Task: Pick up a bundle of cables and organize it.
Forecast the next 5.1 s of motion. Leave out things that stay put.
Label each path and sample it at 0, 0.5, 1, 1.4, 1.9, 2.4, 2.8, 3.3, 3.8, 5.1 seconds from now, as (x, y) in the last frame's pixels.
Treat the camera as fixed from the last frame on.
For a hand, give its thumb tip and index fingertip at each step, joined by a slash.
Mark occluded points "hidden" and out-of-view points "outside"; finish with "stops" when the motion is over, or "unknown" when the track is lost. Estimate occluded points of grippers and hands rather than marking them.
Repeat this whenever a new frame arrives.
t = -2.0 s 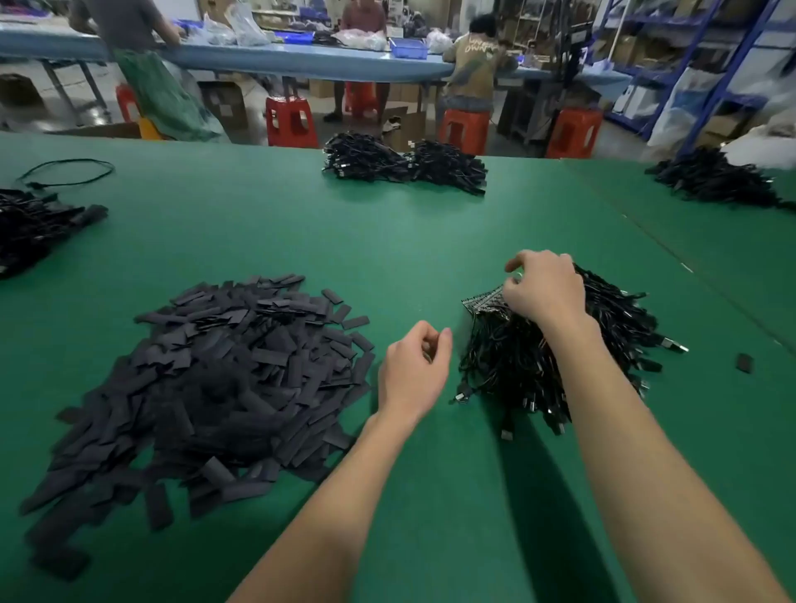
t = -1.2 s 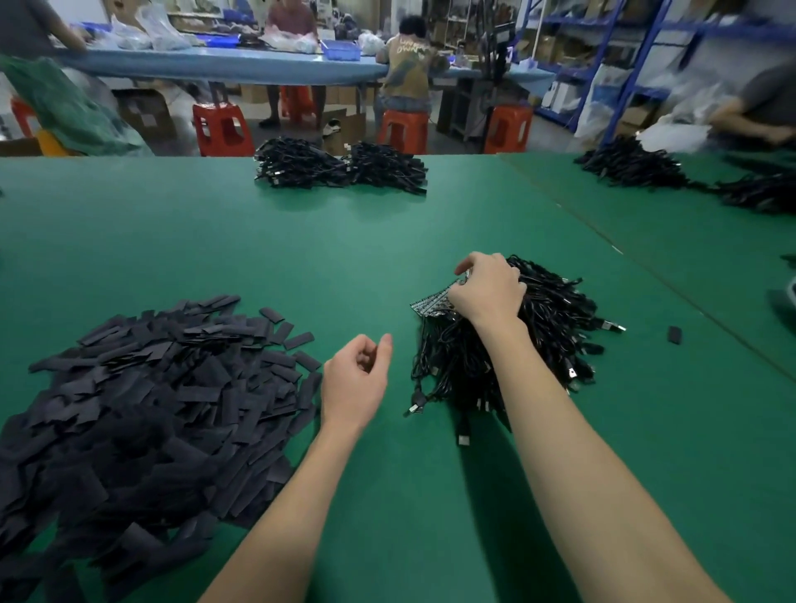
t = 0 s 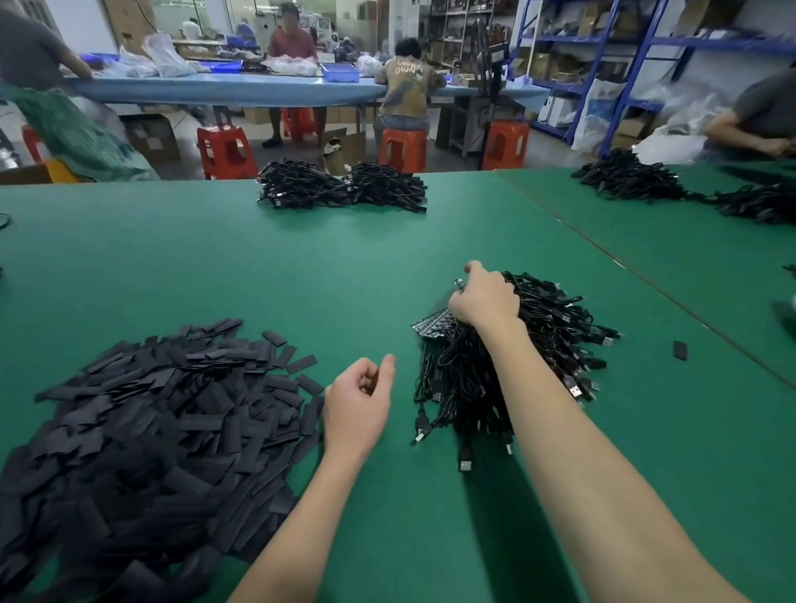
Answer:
circuit board strip with bundle of black USB cables: (479, 333) (480, 296) (456, 248) (425, 252) (366, 344) (332, 368) (320, 371) (328, 370) (337, 396) (329, 488)
left hand: (389, 355)/(369, 395) (389, 355)/(370, 396) (388, 354)/(371, 395) (379, 350)/(368, 391) (363, 356)/(355, 330) (314, 322)/(318, 309) (293, 304)/(297, 296) (277, 305)/(282, 306) (344, 251)/(326, 292) (323, 329)/(336, 335)
right hand: (460, 296)/(469, 274) (485, 225)/(477, 231) (479, 189)/(478, 172) (441, 227)/(442, 197) (388, 335)/(393, 289) (345, 325)/(341, 294) (330, 325)/(321, 293) (364, 293)/(366, 300) (351, 311)/(354, 313) (331, 307)/(333, 312)

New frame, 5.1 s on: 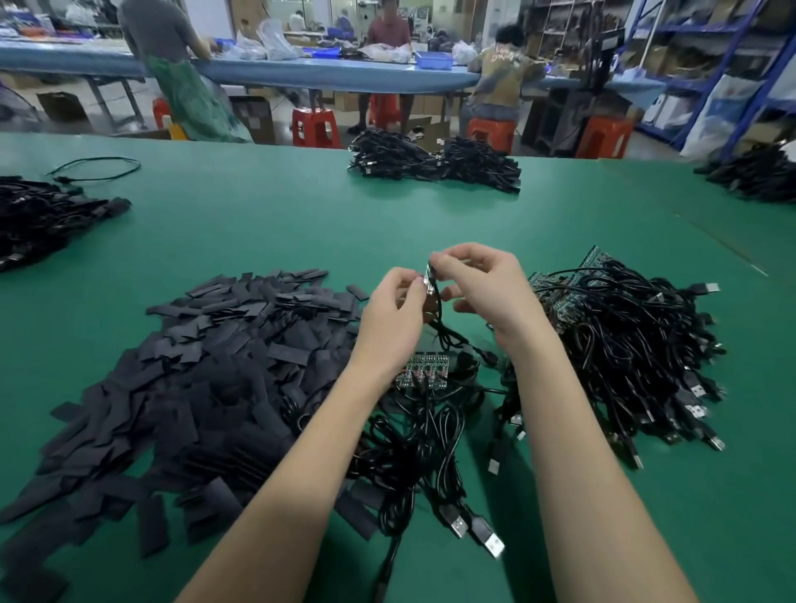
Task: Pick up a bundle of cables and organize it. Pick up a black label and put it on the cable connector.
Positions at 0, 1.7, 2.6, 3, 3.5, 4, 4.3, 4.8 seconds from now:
coiled black USB cable with small circuit board: (450, 338) (434, 341) stops
flat black sleeve label: hidden (357, 260) (453, 259) (449, 262) (456, 266) (464, 268) (464, 269) (455, 271)
left hand: (418, 282)/(431, 290) (410, 302)/(406, 304) (414, 289)/(422, 300) (416, 289)/(422, 301) (418, 285)/(418, 300) (422, 286)/(427, 302) stops
right hand: (433, 256)/(434, 262) (370, 263)/(363, 262) (452, 260)/(450, 250) (443, 269)/(445, 258) (452, 278)/(455, 260) (458, 282)/(461, 261) (457, 283)/(462, 262) (447, 284)/(449, 265)

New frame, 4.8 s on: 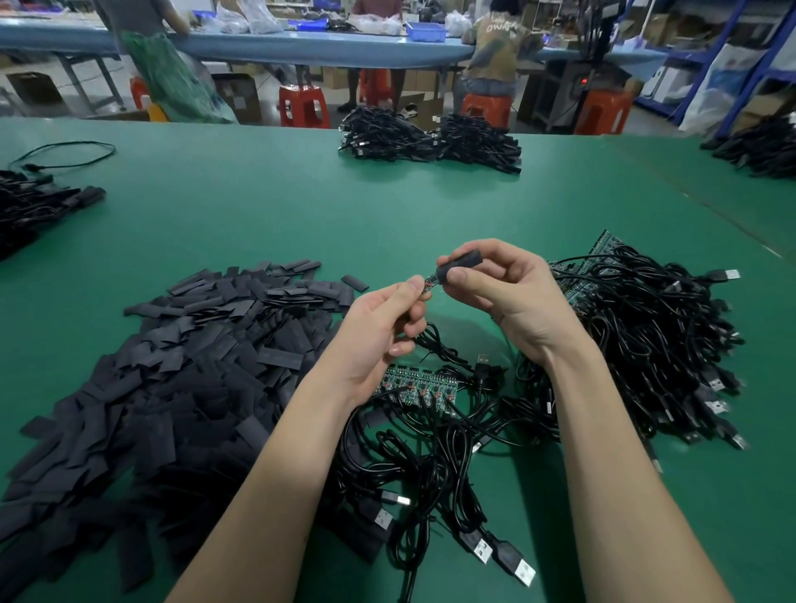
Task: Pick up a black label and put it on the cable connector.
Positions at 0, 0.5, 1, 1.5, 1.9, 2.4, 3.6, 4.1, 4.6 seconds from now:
coiled black USB cable with small circuit board: (437, 344) (437, 350) (444, 335) (445, 342) (442, 341) (442, 343) (445, 336) (438, 331) (444, 254)
flat black sleeve label: (460, 265) (462, 275) (468, 261) (471, 268) (466, 267) (460, 275) (427, 268) (407, 243) (416, 316)
left hand: (422, 281)/(427, 300) (429, 289)/(430, 311) (432, 293)/(424, 279) (427, 294)/(435, 287) (437, 302)/(436, 292) (442, 306)/(442, 296) (424, 293)/(412, 296) (410, 271)/(394, 271) (430, 288)/(424, 270)
right hand: (451, 279)/(454, 257) (457, 288)/(455, 270) (459, 266)/(458, 260) (467, 268)/(460, 260) (463, 267)/(456, 263) (456, 275)/(446, 271) (426, 267)/(427, 247) (426, 302)/(421, 267) (437, 265)/(449, 246)

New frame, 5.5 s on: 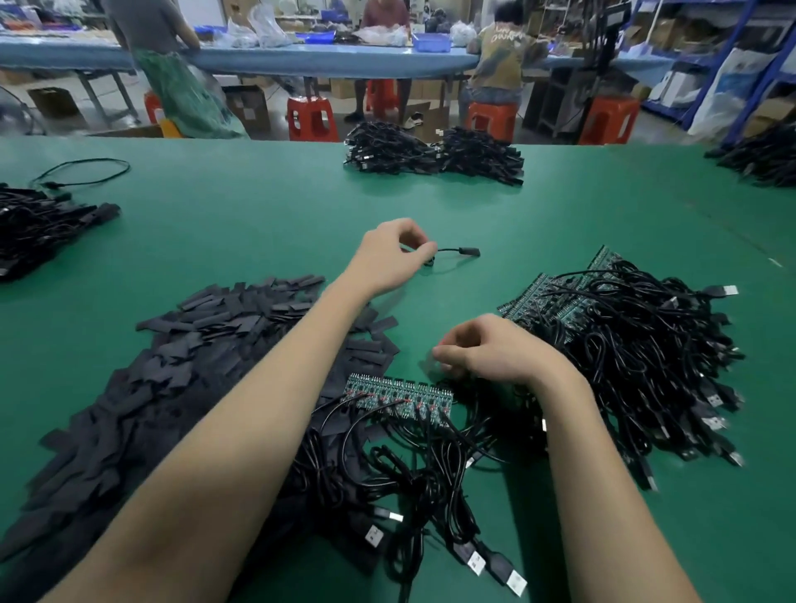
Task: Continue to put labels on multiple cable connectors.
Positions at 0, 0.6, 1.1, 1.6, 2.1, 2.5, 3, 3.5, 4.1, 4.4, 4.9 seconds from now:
circuit board strip with bundle of black USB cables: (404, 463) (405, 431) (414, 419) (410, 423) (408, 450) stops
coiled black USB cable with small circuit board: hidden hidden hidden hidden (515, 380) (517, 382) (478, 394) (468, 415) (524, 404) (521, 417) (519, 418)
flat black sleeve label: hidden hidden hidden hidden hidden hidden hidden (360, 326) (485, 286) (492, 283) (491, 286)
left hand: (433, 245)/(426, 249) (446, 286)/(431, 321) (425, 275)/(396, 333) (433, 267)/(408, 330) (440, 302)/(444, 345) (446, 303)/(441, 295) (454, 346)/(461, 336) (448, 343)/(454, 330) (467, 328)/(462, 316) (471, 333)/(433, 327) (468, 330)/(422, 328)
right hand: (430, 350)/(440, 363) (421, 346)/(435, 357) (423, 335)/(433, 336) (431, 340)/(436, 342) (472, 264)/(486, 263) (452, 276)/(452, 282) (386, 299)/(364, 300) (359, 325)/(367, 306) (479, 283)/(484, 268) (495, 284)/(487, 266) (494, 291)/(485, 272)

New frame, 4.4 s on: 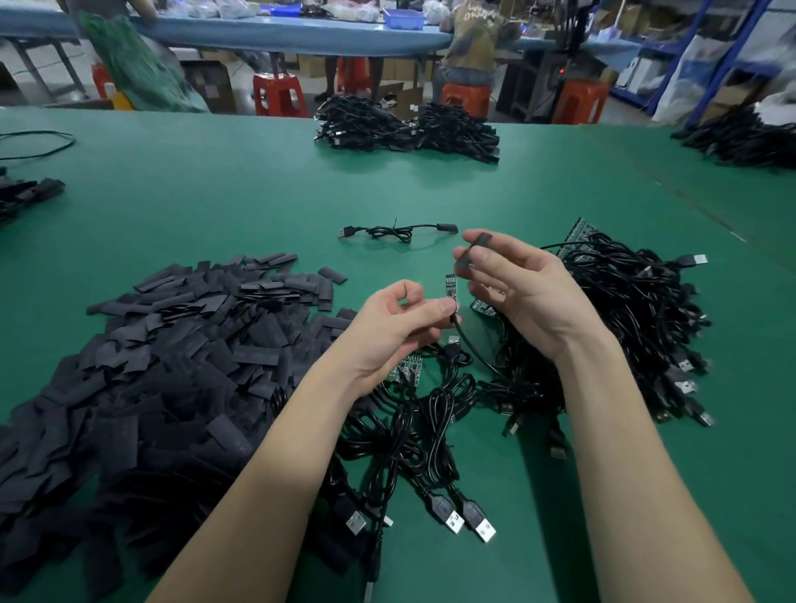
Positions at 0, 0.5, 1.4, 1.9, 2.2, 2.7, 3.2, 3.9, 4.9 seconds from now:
coiled black USB cable with small circuit board: (504, 388) (502, 389) (501, 390) (501, 390) (501, 389) (494, 391) (471, 381) (452, 341) (451, 355)
flat black sleeve label: (473, 252) (472, 255) (472, 258) (485, 257) (482, 259) (475, 265) (465, 263) (491, 214) (476, 229)
left hand: (452, 305)/(412, 300) (449, 302)/(402, 301) (445, 301)/(399, 302) (449, 307)/(401, 303) (451, 306)/(401, 303) (446, 314)/(399, 296) (435, 302)/(387, 292) (428, 248)/(418, 228) (444, 261)/(443, 253)
right hand: (476, 253)/(467, 235) (475, 259)/(466, 241) (474, 269)/(461, 247) (482, 266)/(475, 245) (478, 269)/(471, 250) (472, 277)/(463, 257) (462, 282)/(453, 258) (481, 221)/(479, 214) (471, 233)/(460, 229)

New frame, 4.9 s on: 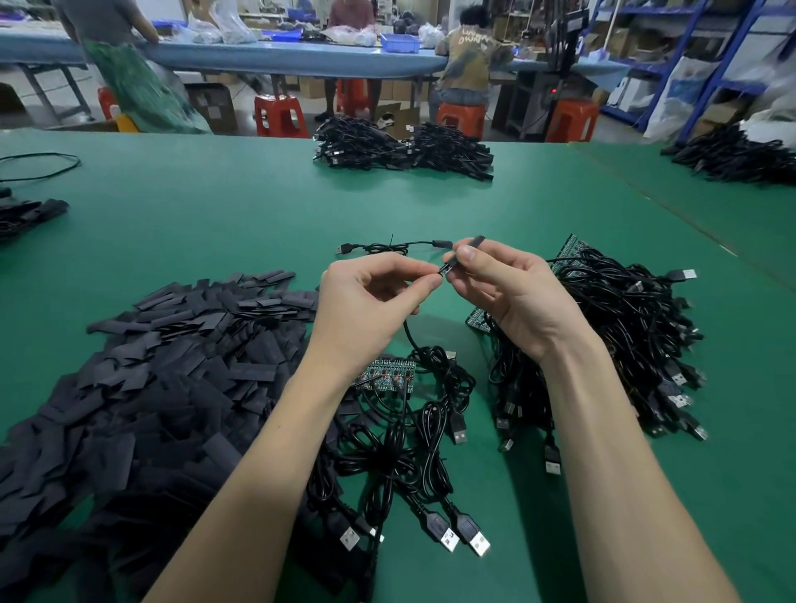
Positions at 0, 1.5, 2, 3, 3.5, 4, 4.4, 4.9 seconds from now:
coiled black USB cable with small circuit board: (445, 370) (445, 369) (444, 367) (444, 368) (483, 344) (401, 234) (395, 246) (382, 254)
flat black sleeve label: (468, 249) (469, 253) (457, 259) (435, 247) (515, 214) (440, 191) (459, 253) (459, 255)
left hand: (437, 279)/(436, 272) (430, 281)/(439, 273) (435, 279)/(437, 269) (423, 276)/(417, 270) (488, 350)/(476, 333) (387, 235)/(406, 224) (383, 263)/(375, 251) (399, 294)/(395, 300)
right hand: (463, 253)/(453, 249) (462, 254)/(456, 251) (451, 263)/(444, 257) (434, 250)/(434, 225) (512, 212)/(528, 197) (550, 223)/(547, 226) (503, 234)/(496, 237) (404, 362)/(411, 367)

